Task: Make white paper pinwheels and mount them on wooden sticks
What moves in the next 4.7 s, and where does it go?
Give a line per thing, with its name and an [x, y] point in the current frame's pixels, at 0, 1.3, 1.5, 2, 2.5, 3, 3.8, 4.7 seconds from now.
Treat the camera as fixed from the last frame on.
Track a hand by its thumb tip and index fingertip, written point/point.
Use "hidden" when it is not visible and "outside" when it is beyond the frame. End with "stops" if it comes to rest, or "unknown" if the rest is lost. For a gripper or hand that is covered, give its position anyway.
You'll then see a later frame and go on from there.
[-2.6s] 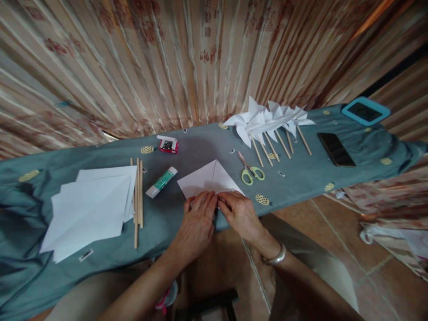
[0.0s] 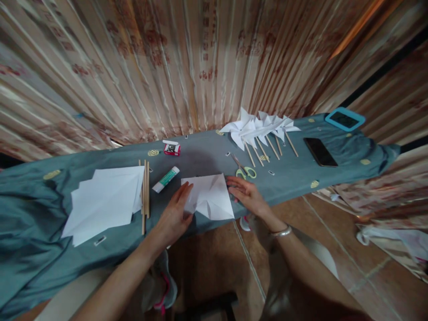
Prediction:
white paper pinwheel: [208, 195] [213, 190] [212, 190] [213, 189] stops
left hand: [187, 212]/[191, 185] [192, 189]/[205, 184] [192, 189]/[204, 185] [199, 200]/[213, 195] [199, 196]/[212, 190] [196, 197]/[204, 180] [204, 202]/[211, 182] [209, 205]/[215, 186]
right hand: [228, 189]/[224, 178] [226, 205]/[218, 203] [223, 208]/[214, 204] [220, 204]/[215, 204] [220, 200]/[218, 200] stops

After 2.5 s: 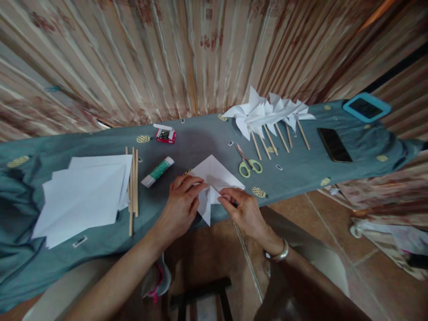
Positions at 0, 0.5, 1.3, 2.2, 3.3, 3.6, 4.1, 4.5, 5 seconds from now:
white paper pinwheel: [211, 185] [211, 184] [212, 183] [213, 181] [207, 177] [202, 181] [197, 181] [187, 186] [183, 188]
left hand: [196, 194]/[211, 187] [193, 194]/[202, 175] [201, 201]/[210, 178] [206, 203]/[215, 182] [198, 188]/[205, 175] [193, 189]/[201, 176] [185, 187]/[191, 177] [167, 185]/[171, 188] [167, 200]/[171, 188]
right hand: [220, 198]/[218, 198] [220, 198]/[220, 201] [221, 198]/[220, 199] [221, 197]/[220, 198] [223, 177]/[221, 164] [227, 174]/[223, 168] [225, 184]/[215, 173] [213, 207]/[204, 187] [200, 226]/[189, 196]

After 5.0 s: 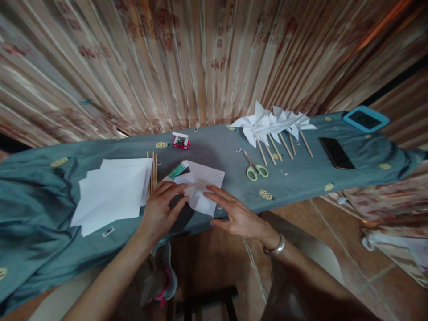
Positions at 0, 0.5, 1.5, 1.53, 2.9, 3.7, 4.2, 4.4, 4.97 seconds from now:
white paper pinwheel: [199, 186] [198, 186] [200, 195] [200, 195] [201, 194] [202, 194] [202, 192] [201, 191] [203, 188]
left hand: [186, 195]/[189, 186] [187, 200]/[190, 193] [189, 206]/[197, 195] [189, 206]/[197, 195] [186, 204]/[193, 187] [192, 208]/[203, 193] [193, 207]/[204, 193] [194, 207]/[203, 194] [199, 206]/[207, 192]
right hand: [213, 222]/[204, 194] [219, 176]/[210, 164] [211, 214]/[206, 215] [211, 212]/[206, 213] [209, 206]/[206, 204] [208, 205]/[205, 203] [208, 205]/[205, 203] [208, 205]/[205, 203] [209, 205]/[207, 206]

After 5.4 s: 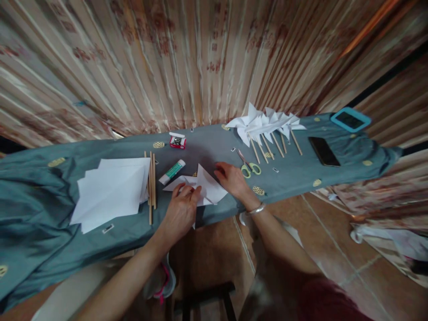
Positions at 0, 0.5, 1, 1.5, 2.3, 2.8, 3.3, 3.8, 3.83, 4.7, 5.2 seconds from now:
white paper pinwheel: [201, 187] [201, 188] [202, 187] [210, 186] stops
left hand: [192, 199]/[201, 189] [191, 197]/[202, 186] [190, 182]/[195, 166] [198, 182]/[203, 169] [200, 185]/[206, 174] [199, 186]/[206, 175] [200, 189]/[209, 177] [201, 190]/[210, 178] [201, 190]/[211, 178] [206, 193]/[213, 181] [209, 191]/[215, 181]
right hand: [216, 172]/[213, 167] [209, 172]/[205, 166] [213, 173]/[214, 171] [235, 201]/[228, 187] [230, 198]/[223, 199] [222, 191]/[218, 182] [219, 188]/[217, 179] [218, 187]/[216, 178] [218, 187]/[216, 178] [216, 187]/[216, 183] [219, 185]/[218, 182]

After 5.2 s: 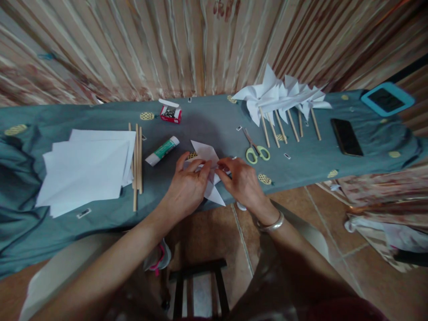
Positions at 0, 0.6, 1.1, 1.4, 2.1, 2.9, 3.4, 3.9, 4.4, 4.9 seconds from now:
small metal thumbtack: hidden hidden hidden hidden hidden hidden [172, 113] [158, 123] [176, 150] [202, 161]
left hand: [204, 176]/[212, 164] [207, 174]/[215, 163] [197, 168]/[205, 156] [191, 163]/[197, 159] [161, 158]/[163, 140] [148, 157]/[147, 137] [150, 156]/[151, 137] [146, 142]/[150, 136] [174, 150]/[176, 148] [206, 169]/[207, 166]
right hand: [217, 170]/[216, 166] [235, 157]/[231, 148] [227, 146]/[225, 137] [226, 147]/[224, 139] [169, 121]/[171, 128] unknown

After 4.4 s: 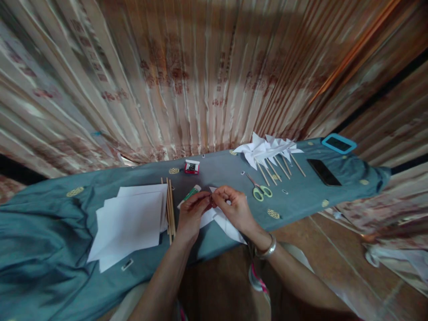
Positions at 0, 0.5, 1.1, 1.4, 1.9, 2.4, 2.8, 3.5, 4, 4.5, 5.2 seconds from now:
white paper pinwheel: [220, 217] [220, 217] [220, 217] [220, 217] [225, 210] [226, 211] [227, 213] [225, 208] [224, 199] [226, 198] [230, 201]
small metal thumbtack: [211, 197] [232, 204] [237, 201] [250, 193] [249, 210] [244, 218] [244, 217] [243, 214] [249, 200] [239, 204] [237, 205]
left hand: [212, 197]/[210, 195] [236, 209]/[234, 207] [234, 211]/[234, 210] [208, 210]/[204, 195] [211, 209]/[209, 190] [220, 207]/[210, 188] [221, 204]/[216, 197] [230, 212]/[222, 197] [229, 208]/[222, 192] [230, 207]/[226, 193] [231, 212]/[229, 194]
right hand: [213, 196]/[213, 202] [236, 208]/[231, 205] [243, 206]/[241, 204] [252, 195]/[251, 193] [250, 216]/[249, 213] [244, 223]/[244, 222] [245, 221]/[244, 221] [246, 216]/[243, 218] [250, 202]/[246, 202] [242, 206]/[239, 206] [241, 207]/[239, 209]

